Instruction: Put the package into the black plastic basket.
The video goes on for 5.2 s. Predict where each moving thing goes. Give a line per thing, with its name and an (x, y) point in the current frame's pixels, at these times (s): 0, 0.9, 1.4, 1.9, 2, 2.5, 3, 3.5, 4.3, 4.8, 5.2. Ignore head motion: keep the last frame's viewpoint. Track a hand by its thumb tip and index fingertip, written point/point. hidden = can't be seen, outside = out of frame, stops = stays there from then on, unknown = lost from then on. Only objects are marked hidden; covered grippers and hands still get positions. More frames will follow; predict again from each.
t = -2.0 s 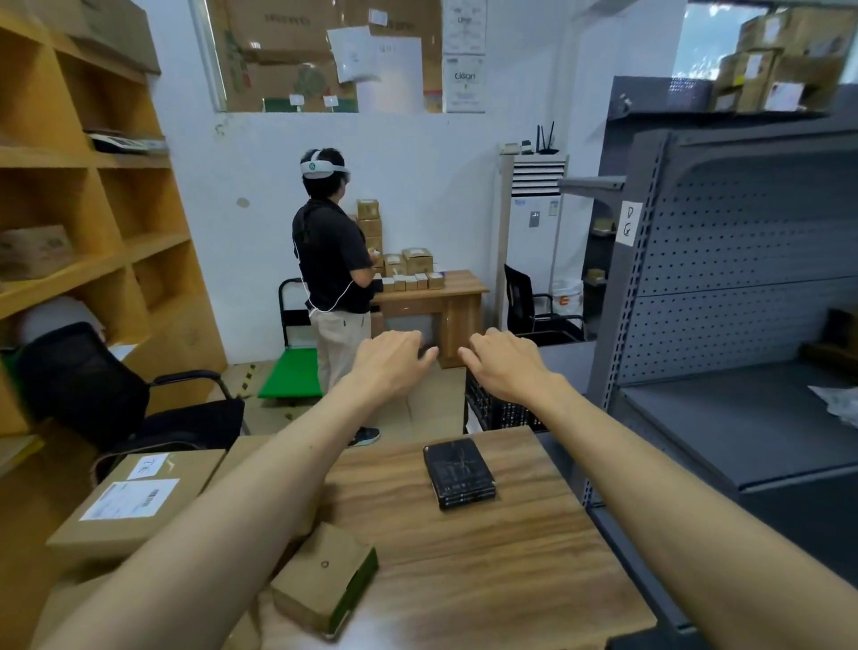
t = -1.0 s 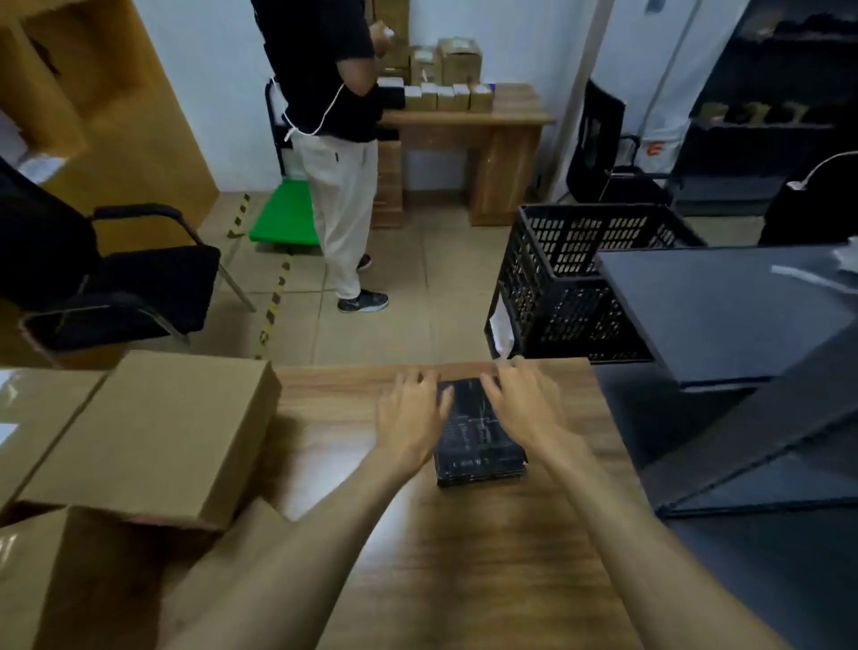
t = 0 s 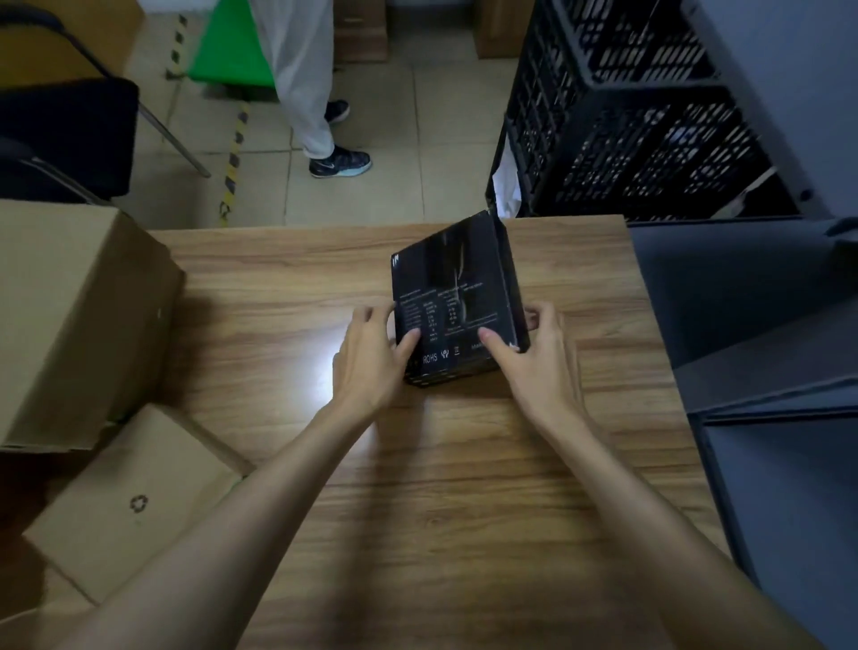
flat black box with shipping label: (456, 298) (335, 298) (340, 326) (359, 319) (356, 308) outside hidden hidden hidden hidden hidden
left hand: (417, 325)/(403, 303) (300, 309)/(306, 274) (301, 368)/(279, 339) (309, 362)/(304, 344) (299, 355)/(296, 335) outside unknown
right hand: (484, 331)/(519, 308) (378, 336)/(385, 323) (403, 348)/(403, 344) (423, 350)/(419, 347) (427, 342)/(422, 334) outside unknown

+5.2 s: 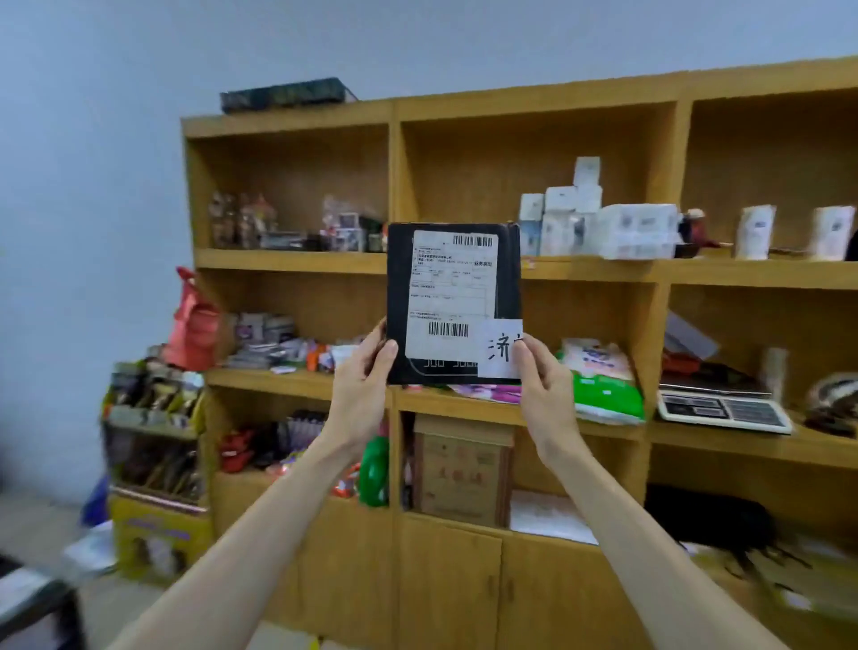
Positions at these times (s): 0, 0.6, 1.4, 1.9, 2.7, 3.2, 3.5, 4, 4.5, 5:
flat black box with shipping label: (453, 304) (77, 316) outside outside outside outside outside outside outside outside
left hand: (388, 348)/(395, 319) outside outside outside outside outside outside outside outside outside
right hand: (517, 347)/(505, 335) (187, 355)/(178, 337) outside outside outside outside outside outside outside outside

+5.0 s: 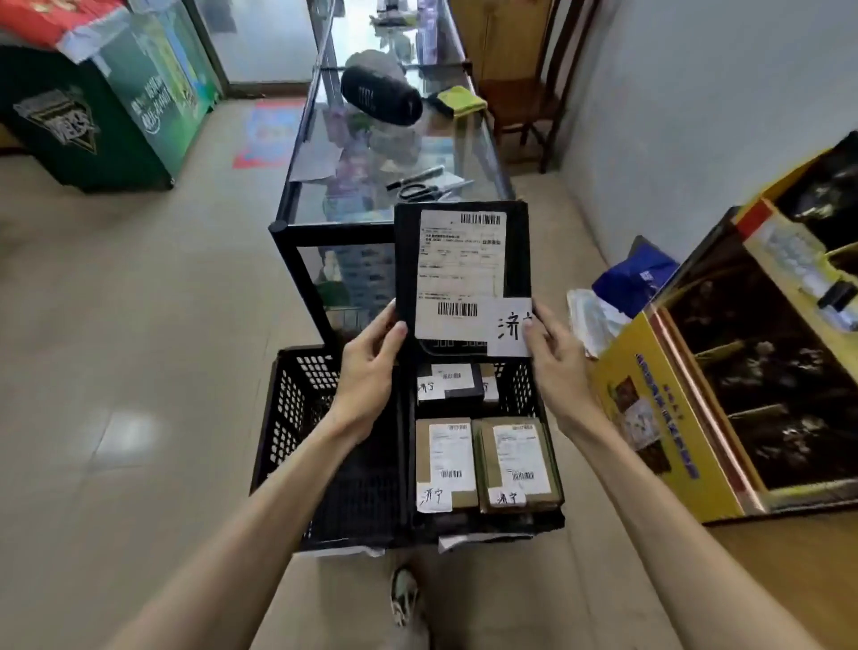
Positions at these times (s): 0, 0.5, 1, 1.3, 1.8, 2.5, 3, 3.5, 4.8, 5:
flat black box with shipping label: (463, 280) (433, 396) (446, 433) (445, 438) (447, 436) (447, 436) (447, 436) hidden hidden hidden
left hand: (401, 326)/(395, 301) (398, 433)/(394, 419) (410, 474)/(405, 462) (413, 479)/(406, 468) (432, 466)/(429, 451) (429, 391)/(421, 390) (410, 52)/(380, 85) outside unknown
right hand: (527, 322)/(527, 296) (478, 432)/(481, 416) (485, 471)/(484, 455) (485, 472)/(483, 458) (463, 475)/(462, 454) (463, 379)/(466, 383) (459, 54)/(474, 91) outside unknown

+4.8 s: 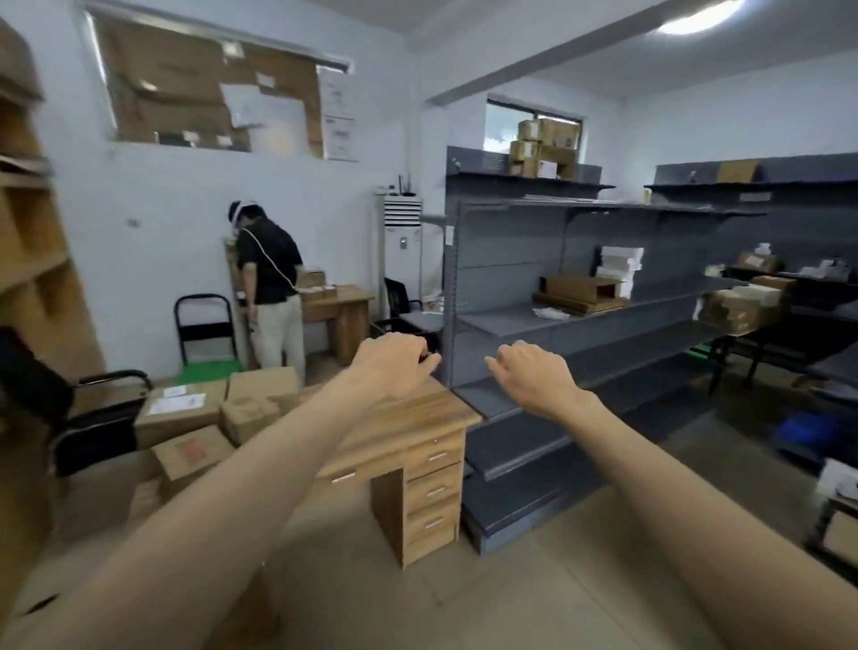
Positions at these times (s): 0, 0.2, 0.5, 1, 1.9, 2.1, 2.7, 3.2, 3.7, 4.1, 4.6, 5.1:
brown cardboard box with shipping label and handwritten note: (249, 418) (249, 418) (249, 418) (249, 418) (249, 418) (249, 418) (249, 418) (246, 425) (246, 420) (272, 413) (292, 426) (283, 423)
left hand: (439, 350)/(419, 363) (356, 341)/(340, 351) (294, 321)/(277, 332) (268, 342)/(252, 351) (237, 335)/(229, 341) (237, 348)/(227, 351) (232, 379)/(224, 390) (238, 407)/(229, 415) (242, 413)/(233, 413) (256, 394)/(256, 404) (267, 427)/(259, 442) (261, 421)/(257, 420)
right hand: (489, 355)/(507, 372) (405, 338)/(424, 352) (345, 318)/(359, 331) (310, 332)/(321, 341) (261, 330)/(270, 335) (262, 342)/(273, 350) (258, 373)/(267, 381) (249, 394)/(259, 397) (239, 409)/(260, 401) (257, 399)/(289, 391) (298, 392)/(320, 404) (301, 391)/(307, 405)

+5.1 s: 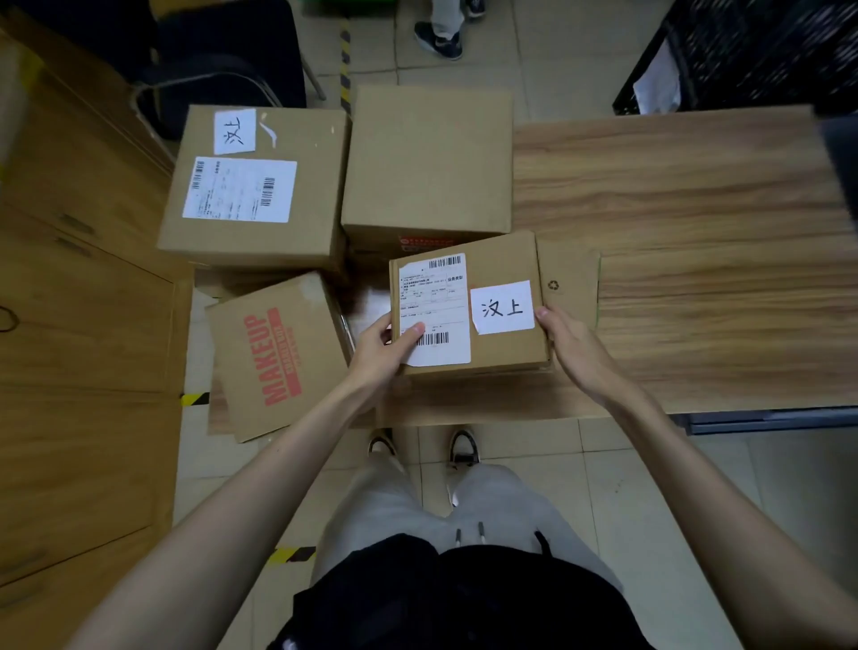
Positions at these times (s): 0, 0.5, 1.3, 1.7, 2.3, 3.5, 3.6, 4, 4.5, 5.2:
brown cardboard box with shipping label and handwritten note: (468, 306) (436, 245) outside hidden hidden hidden hidden hidden hidden hidden
left hand: (420, 329)/(414, 311) (360, 276)/(348, 249) unknown
right hand: (536, 301)/(534, 299) (527, 258)/(503, 272) unknown

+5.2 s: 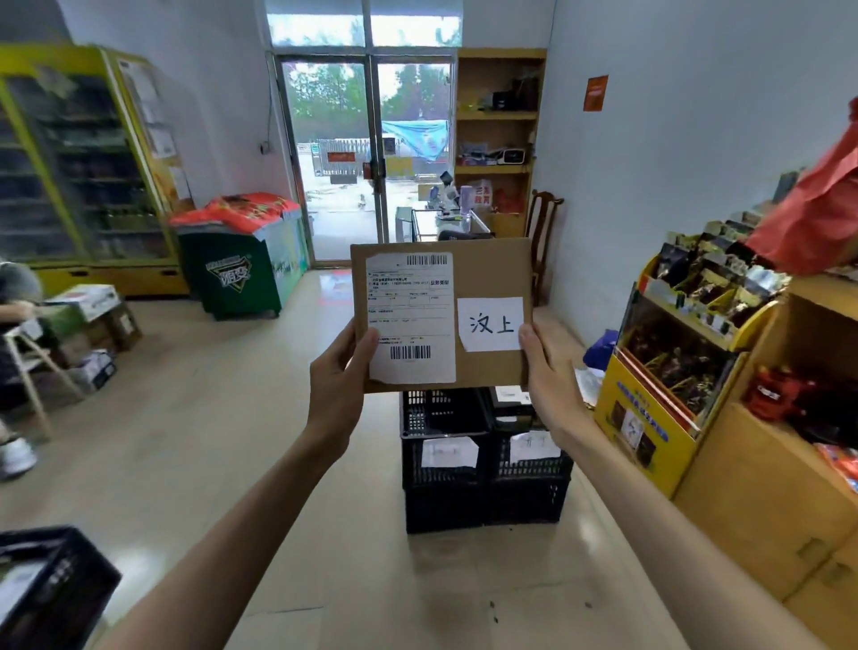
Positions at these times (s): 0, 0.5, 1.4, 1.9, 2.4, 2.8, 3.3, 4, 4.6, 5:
brown cardboard box with shipping label and handwritten note: (442, 315) (471, 279) (452, 269) (457, 281) (457, 316) (446, 362) (443, 402) (435, 436) stops
left hand: (370, 333)/(371, 311) (426, 291)/(423, 279) (421, 271)/(420, 267) (433, 281)/(433, 276) (437, 314)/(435, 315) (427, 360)/(419, 366) (423, 404)/(423, 391) (417, 434)/(416, 435) (422, 433)/(422, 431) (424, 442)/(420, 443)
right hand: (526, 327)/(509, 316) (534, 283)/(520, 279) (487, 263)/(488, 274) (486, 277)/(487, 283) (484, 314)/(484, 319) (472, 355)/(471, 359) (466, 401)/(466, 400) (458, 424)/(454, 435) (455, 431)/(458, 437) (450, 436)/(453, 440)

